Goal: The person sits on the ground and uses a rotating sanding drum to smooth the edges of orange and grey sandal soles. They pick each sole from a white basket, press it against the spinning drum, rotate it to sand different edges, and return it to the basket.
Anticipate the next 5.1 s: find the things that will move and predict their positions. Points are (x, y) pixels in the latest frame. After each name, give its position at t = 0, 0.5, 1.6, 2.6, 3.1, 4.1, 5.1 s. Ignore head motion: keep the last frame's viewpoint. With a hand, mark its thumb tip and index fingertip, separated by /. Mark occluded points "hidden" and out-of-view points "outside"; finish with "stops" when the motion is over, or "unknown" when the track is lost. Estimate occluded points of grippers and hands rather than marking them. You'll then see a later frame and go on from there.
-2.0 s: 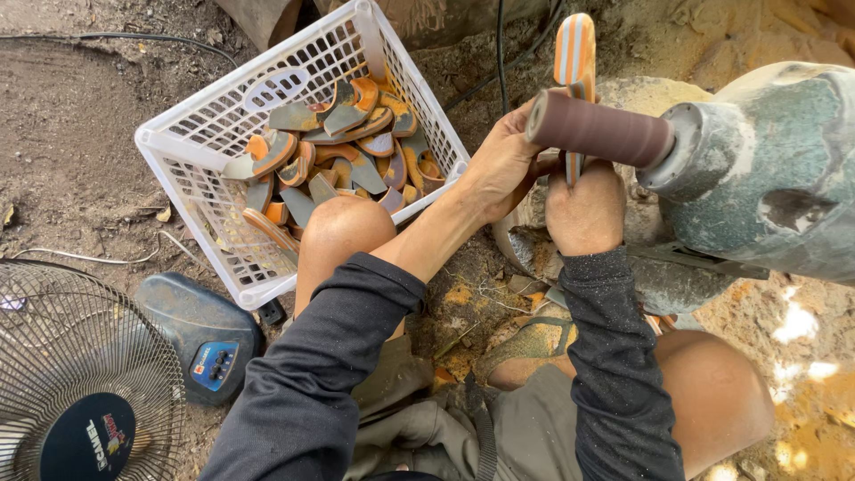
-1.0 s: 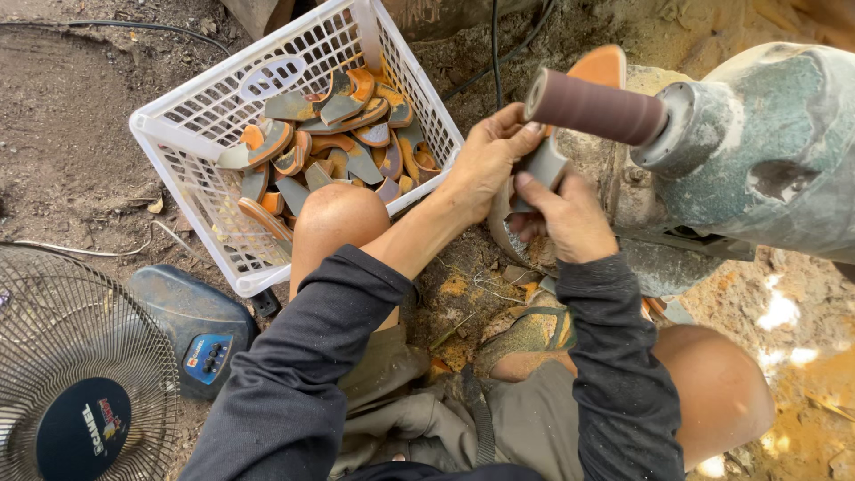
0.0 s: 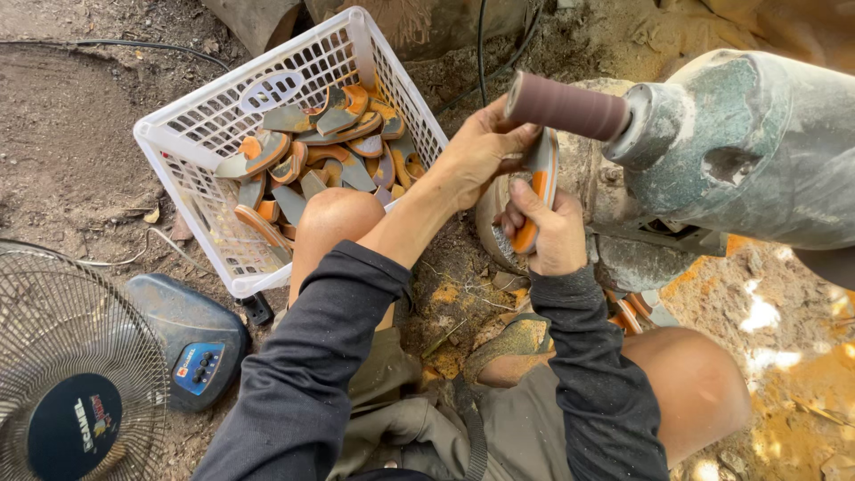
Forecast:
orange and grey curved sole piece: (540, 187) (550, 160) (540, 185) (552, 162) (548, 178) (550, 159) (543, 198)
left hand: (530, 134)/(540, 110) (552, 113)/(559, 96) (543, 134)/(556, 116) (553, 114)/(563, 95) (547, 133)/(561, 118) (541, 119)/(556, 109) (536, 167)/(552, 147)
right hand: (519, 186)/(519, 200) (522, 159)/(518, 172) (510, 185)/(511, 206) (521, 167)/(520, 183) (519, 187)/(520, 202) (531, 188)/(542, 213) (517, 231)/(523, 250)

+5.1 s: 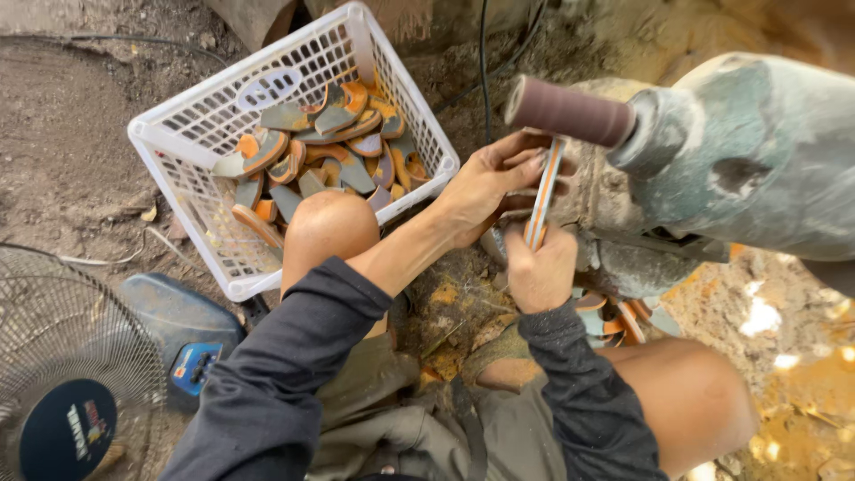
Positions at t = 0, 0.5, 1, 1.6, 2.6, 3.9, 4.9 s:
orange and grey curved sole piece: (544, 198) (540, 184) (543, 160) (520, 205) (546, 167) (537, 212) (558, 167)
left hand: (536, 166)/(553, 145) (539, 125)/(548, 105) (544, 103)/(551, 83) (532, 151)/(534, 140) (548, 95)/(564, 82) (543, 153)/(562, 138) (546, 85)/(568, 96)
right hand: (517, 232)/(523, 251) (519, 175)/(515, 183) (522, 154)/(519, 158) (528, 200)/(528, 192) (567, 128)/(534, 133) (562, 185)/(527, 193) (578, 136)/(553, 131)

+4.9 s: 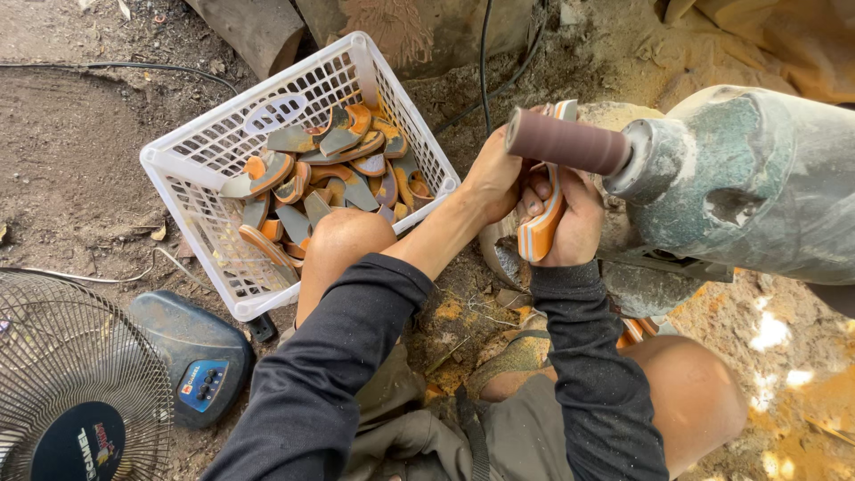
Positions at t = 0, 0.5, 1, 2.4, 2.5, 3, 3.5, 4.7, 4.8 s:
orange and grey curved sole piece: (550, 194) (548, 219) (544, 246) (528, 218) (527, 225) (512, 300) (572, 323) (601, 331) (601, 331)
orange and grey curved sole piece: (347, 131) (347, 131) (347, 131) (347, 131) (347, 131) (347, 131) (357, 121) (520, 216) (524, 224)
left hand: (539, 116)/(560, 126) (545, 139)/(557, 144) (530, 188)/(554, 171) (537, 154)/(548, 149) (536, 163)/(549, 156) (449, 148)/(459, 143) (345, 144)/(348, 123) (516, 164)/(533, 168) (521, 178)/(541, 181)
right hand: (569, 165)/(545, 160) (569, 182)/(547, 183) (566, 229)/(537, 224) (551, 197)/(513, 207) (546, 208)/(511, 220) (520, 316)/(527, 305) (559, 344)/(561, 314) (488, 257)/(497, 225) (484, 246)/(488, 232)

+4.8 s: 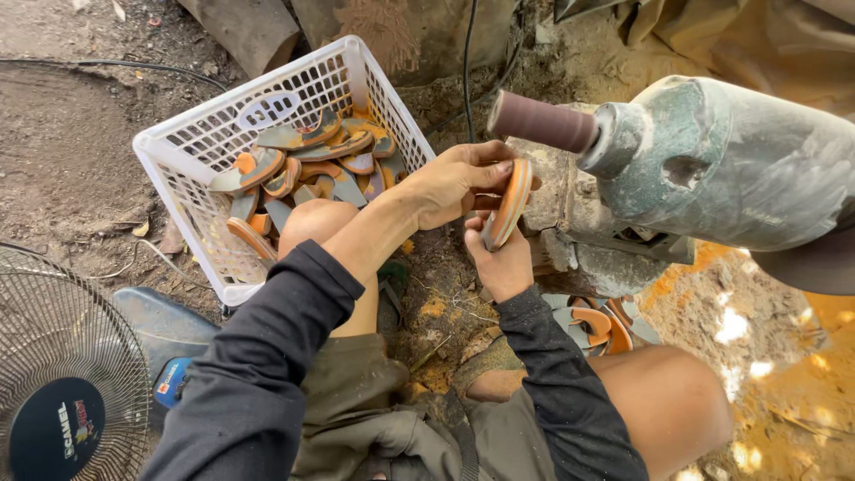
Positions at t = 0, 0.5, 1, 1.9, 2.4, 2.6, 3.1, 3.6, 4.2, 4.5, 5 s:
orange and grey curved sole piece: (509, 206) (512, 191) (513, 189) (514, 182) (532, 130) (535, 114) (524, 153) (515, 190) (510, 203) (505, 195) (504, 189)
left hand: (506, 160)/(524, 164) (516, 156)/(537, 152) (514, 154)/(533, 149) (517, 140)/(530, 143) (525, 89)/(533, 93) (529, 79)/(542, 85) (522, 109)/(531, 116) (516, 142)/(530, 152) (524, 168)/(536, 165) (522, 159)/(532, 160) (517, 146)/(530, 147)
right hand: (472, 231)/(476, 217) (481, 216)/(478, 215) (481, 221)/(479, 219) (489, 227)/(485, 228) (506, 182)/(500, 191) (511, 170)/(506, 171) (500, 200)/(498, 211) (487, 227)/(490, 224) (456, 220)/(463, 205) (441, 203)/(456, 175) (453, 210)/(453, 186)

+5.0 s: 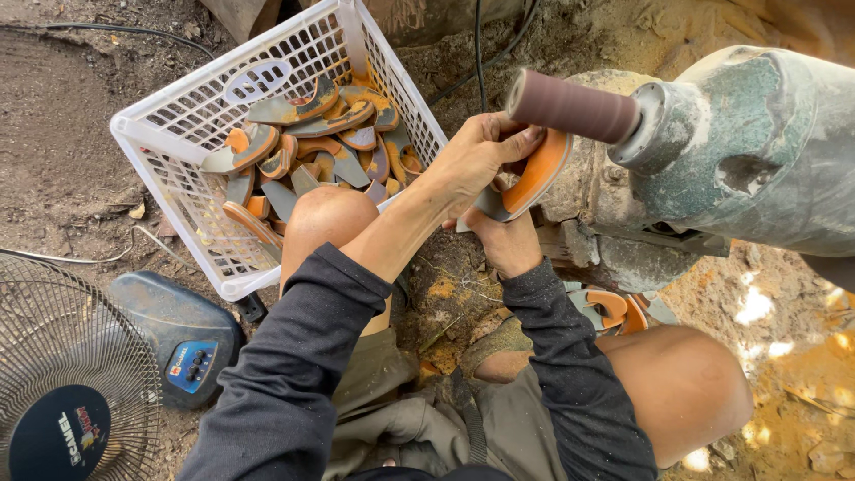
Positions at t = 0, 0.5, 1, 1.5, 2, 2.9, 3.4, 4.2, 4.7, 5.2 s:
orange and grey curved sole piece: (524, 187) (540, 153) (548, 116) (534, 170) (522, 199) (515, 200) (517, 195) (539, 139) (539, 146) (519, 188)
left hand: (539, 134)/(553, 134) (538, 91)/(551, 85) (540, 47)/(553, 54) (536, 106)/(552, 94) (530, 131)/(546, 129) (533, 150)/(543, 135) (532, 139)/(540, 135) (529, 66)/(539, 79) (533, 74)/(546, 84) (531, 121)/(544, 118)
right hand: (464, 207)/(464, 177) (500, 184)/(497, 189) (518, 152)/(513, 157) (493, 192)/(486, 198) (471, 215)/(465, 216) (445, 205)/(436, 202) (453, 206)/(442, 205) (500, 164)/(493, 162) (496, 175)/(489, 172) (466, 203)/(459, 198)

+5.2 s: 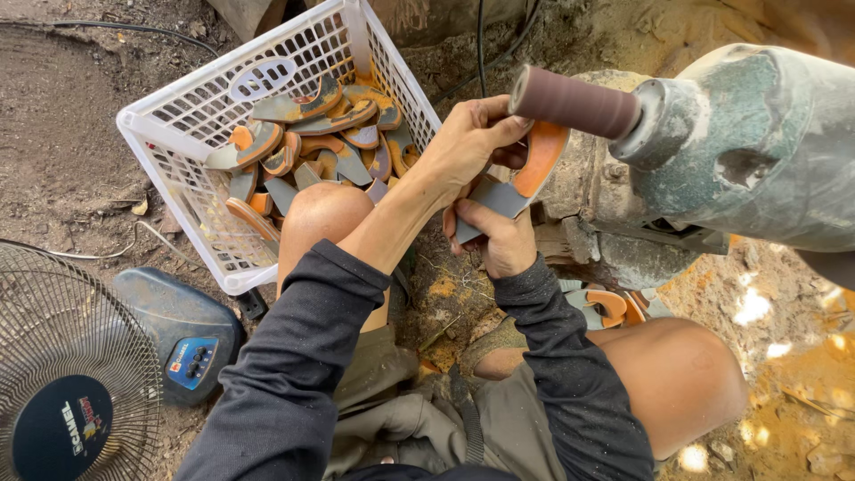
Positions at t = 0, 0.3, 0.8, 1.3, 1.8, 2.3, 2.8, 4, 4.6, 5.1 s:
orange and grey curved sole piece: (518, 187) (527, 208) (552, 204) (554, 196) (555, 191) (556, 146) (560, 122) (550, 204) (543, 202) (543, 193)
left hand: (531, 120)/(544, 117) (532, 159)/(550, 154) (532, 161)/(560, 137) (531, 149)/(559, 128) (539, 123)/(554, 116) (545, 61)/(548, 56) (549, 39)/(573, 41) (533, 158)/(561, 141) (534, 145)/(558, 126) (544, 123)/(563, 118)
right hand: (466, 202)/(459, 198) (463, 225)/(462, 219) (572, 228)/(563, 224) (578, 211)/(572, 219) (578, 196)/(557, 208) (583, 152)/(552, 160) (576, 145)/(558, 144) (576, 225)/(566, 216) (561, 222)/(548, 226) (559, 209)/(534, 208)

